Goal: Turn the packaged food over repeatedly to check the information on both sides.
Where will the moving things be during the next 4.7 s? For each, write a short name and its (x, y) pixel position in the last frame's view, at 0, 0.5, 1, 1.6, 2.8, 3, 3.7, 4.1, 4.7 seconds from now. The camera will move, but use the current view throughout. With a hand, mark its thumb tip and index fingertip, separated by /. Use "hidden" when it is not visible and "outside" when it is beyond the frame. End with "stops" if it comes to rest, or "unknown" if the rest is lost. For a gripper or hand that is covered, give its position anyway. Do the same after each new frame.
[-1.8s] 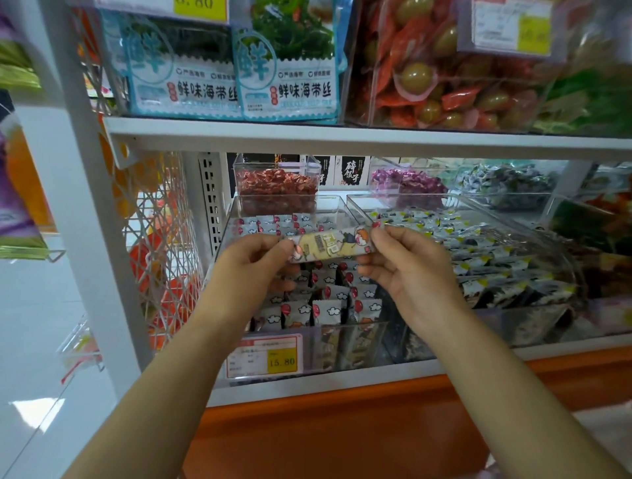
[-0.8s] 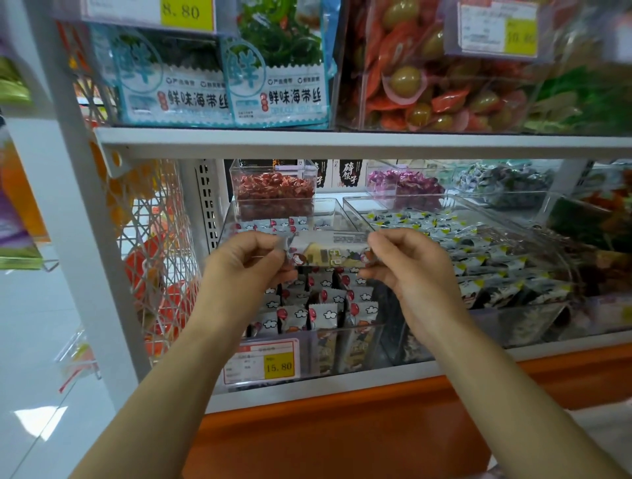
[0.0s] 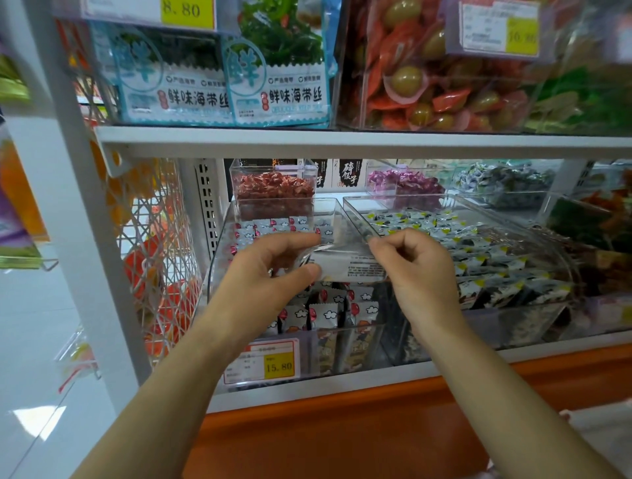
cartoon-printed snack bar packet: (341, 266) (325, 270) (375, 220) (334, 233) hidden hidden hidden hidden hidden
cartoon-printed snack bar packet: hidden hidden hidden hidden hidden (311, 245) (343, 251) (333, 245) (327, 242)
left hand: (317, 265)/(324, 234) (300, 241)/(301, 261) (282, 230)/(290, 216) (326, 282)/(324, 252) (295, 266)/(297, 237) (286, 264)/(291, 234) (294, 254)/(302, 243) (283, 238)/(292, 253) (280, 248)/(278, 240)
right hand: (368, 239)/(373, 257) (347, 245)/(349, 254) (393, 215)/(405, 209) (325, 223)/(341, 209) (310, 233)/(309, 238) (312, 231)/(313, 232) (387, 234)/(380, 240) (379, 234)/(368, 238) (372, 251)/(369, 245)

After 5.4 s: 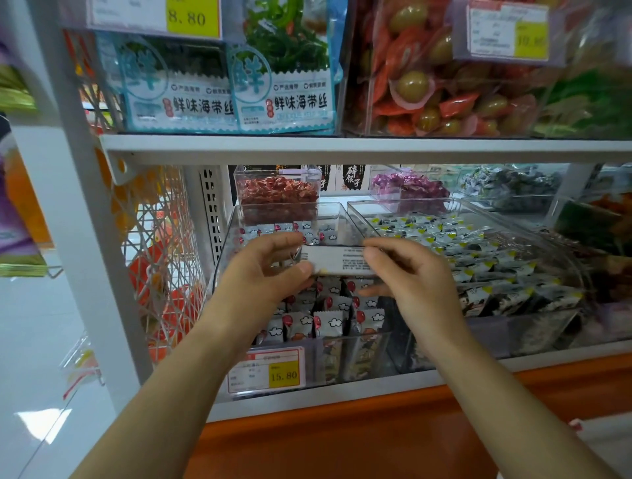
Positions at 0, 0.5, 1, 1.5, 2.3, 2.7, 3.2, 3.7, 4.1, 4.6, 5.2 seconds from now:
cartoon-printed snack bar packet: (336, 261) (347, 273) (330, 278) (344, 239) (325, 229) (317, 243) hidden hidden hidden hidden hidden
cartoon-printed snack bar packet: hidden hidden hidden hidden hidden hidden hidden hidden (321, 230) (335, 256) (328, 247)
left hand: (309, 263)/(305, 232) (326, 274)/(330, 249) (307, 255)/(310, 274) (303, 234)/(294, 214) (323, 270)/(320, 265) (311, 271)/(298, 256) (309, 268)/(295, 271) (298, 267)/(287, 268) (286, 252)/(284, 238) (295, 252)/(305, 252) (275, 240)/(284, 256)
right hand: (366, 250)/(358, 240) (367, 249)/(364, 257) (350, 255)/(347, 254) (365, 238)/(364, 218) (325, 221)/(329, 208) (305, 247)/(309, 227) (325, 238)/(311, 246) (307, 241)/(309, 240) (341, 197)/(342, 201) (381, 239)/(377, 242) (378, 238)/(376, 242)

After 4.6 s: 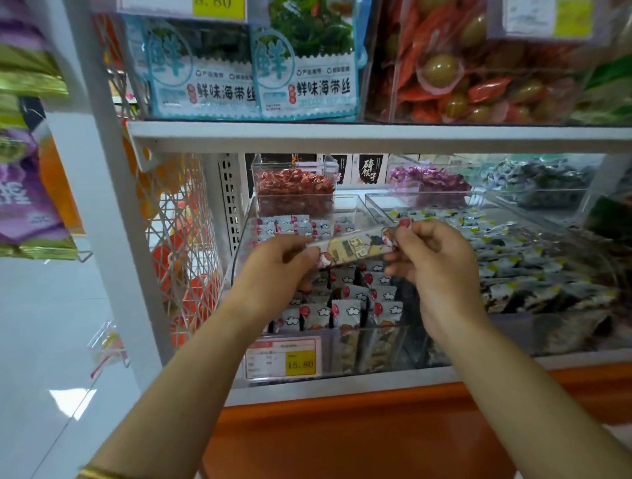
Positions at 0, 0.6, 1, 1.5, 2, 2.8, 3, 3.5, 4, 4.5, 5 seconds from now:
cartoon-printed snack bar packet: (354, 247) (346, 238) (351, 236) (351, 244) (362, 258) (348, 243) (359, 237) (382, 219) (380, 210) (343, 216) (324, 240)
left hand: (313, 242)/(324, 242) (293, 229)/(302, 245) (301, 237)/(306, 233) (316, 245)/(316, 223) (338, 257)/(339, 234) (324, 240)/(332, 234) (315, 227)/(325, 228) (325, 232)/(320, 241) (331, 246)/(323, 241) (332, 251)/(322, 243) (331, 251)/(311, 246)
right hand: (401, 230)/(397, 233) (398, 230)/(396, 234) (401, 234)/(400, 229) (387, 235)/(389, 237) (390, 232)/(392, 253) (374, 238)/(372, 220) (378, 236)/(376, 215) (392, 206)/(404, 200) (378, 200)/(387, 204) (338, 206)/(346, 207) (335, 231)/(315, 232)

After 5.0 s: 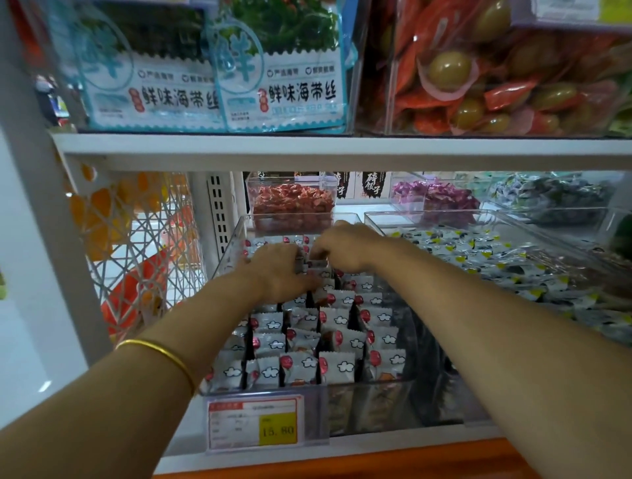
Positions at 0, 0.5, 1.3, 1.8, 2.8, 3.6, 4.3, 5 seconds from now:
cartoon-printed snack bar packet: hidden hidden (340, 242) (344, 284) (340, 282) (363, 312) (348, 300) (360, 221)
left hand: (324, 279)/(302, 272) (317, 274)/(301, 256) (300, 270)/(287, 234) (294, 285)/(305, 293) (279, 281)/(284, 274) (337, 304)/(333, 291) (331, 294)/(330, 262) (291, 260)/(312, 247)
right hand: (330, 255)/(308, 255) (328, 228)/(314, 233) (372, 218)/(366, 225) (399, 266)/(394, 281) (399, 285)/(400, 286) (387, 273)/(384, 295) (375, 280)/(365, 265) (359, 221)/(368, 212)

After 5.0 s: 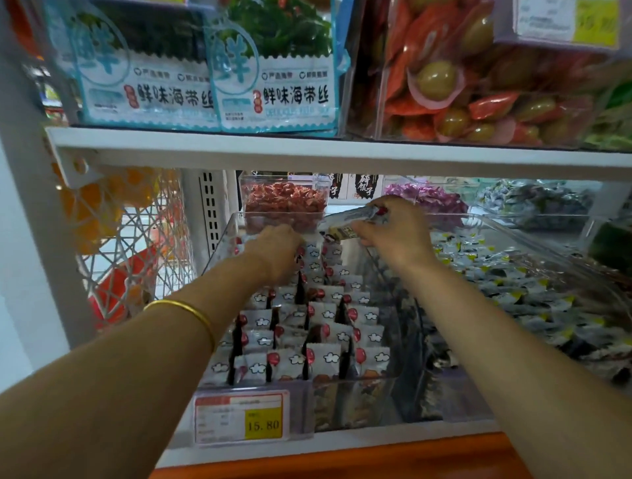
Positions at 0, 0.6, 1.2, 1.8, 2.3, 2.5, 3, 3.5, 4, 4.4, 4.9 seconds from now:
cartoon-printed snack bar packet: (351, 221) (317, 231) (301, 254) hidden hidden hidden hidden hidden hidden hidden hidden
cartoon-printed snack bar packet: hidden hidden hidden hidden (317, 222) (316, 259) (328, 279) (315, 292) stops
left hand: (282, 259)/(303, 246) (289, 258)/(303, 252) (296, 258)/(287, 254) (301, 263)/(290, 240) (295, 257)/(285, 214) (312, 297)/(284, 225) (304, 291)/(310, 247) (316, 306)/(326, 267) (318, 310)/(332, 283) (316, 279)/(333, 291) (304, 270)/(335, 275)
right hand: (349, 221)/(358, 213) (320, 226)/(320, 207) (313, 246)/(296, 250) (312, 233)/(314, 229) (340, 200)/(338, 205) (355, 229)/(359, 234) (352, 266)/(354, 266) (343, 292)/(343, 284) (334, 289)/(344, 285) (335, 282)/(338, 279) (345, 287)/(344, 278)

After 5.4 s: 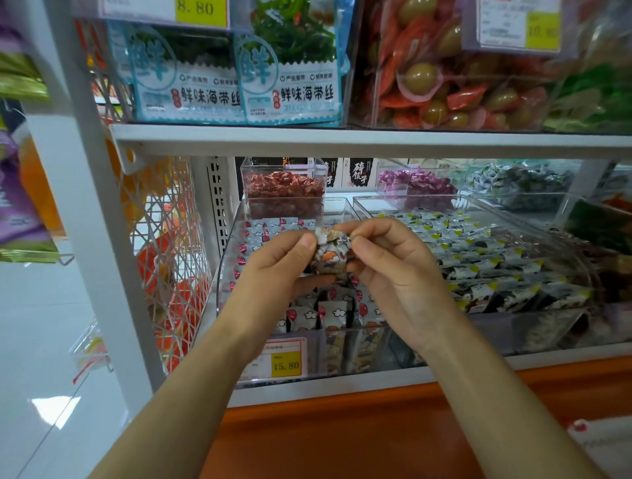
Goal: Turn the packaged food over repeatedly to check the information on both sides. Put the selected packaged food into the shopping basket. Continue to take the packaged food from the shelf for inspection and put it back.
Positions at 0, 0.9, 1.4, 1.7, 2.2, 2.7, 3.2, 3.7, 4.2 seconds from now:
cartoon-printed snack bar packet: (331, 254) (354, 262) (558, 325) outside outside outside hidden hidden hidden
left hand: (310, 238)/(339, 236) (355, 265)/(347, 270) (565, 304)/(538, 317) (631, 400)/(604, 383) (610, 455)/(608, 453) (592, 435)/(588, 432) (440, 319)/(452, 326) (330, 276)/(334, 261) (341, 275)/(349, 261)
right hand: (356, 245)/(355, 239) (378, 234)/(369, 219) (556, 321)/(554, 292) outside outside outside (463, 282)/(453, 288) (360, 279)/(355, 275) (366, 286)/(373, 290)

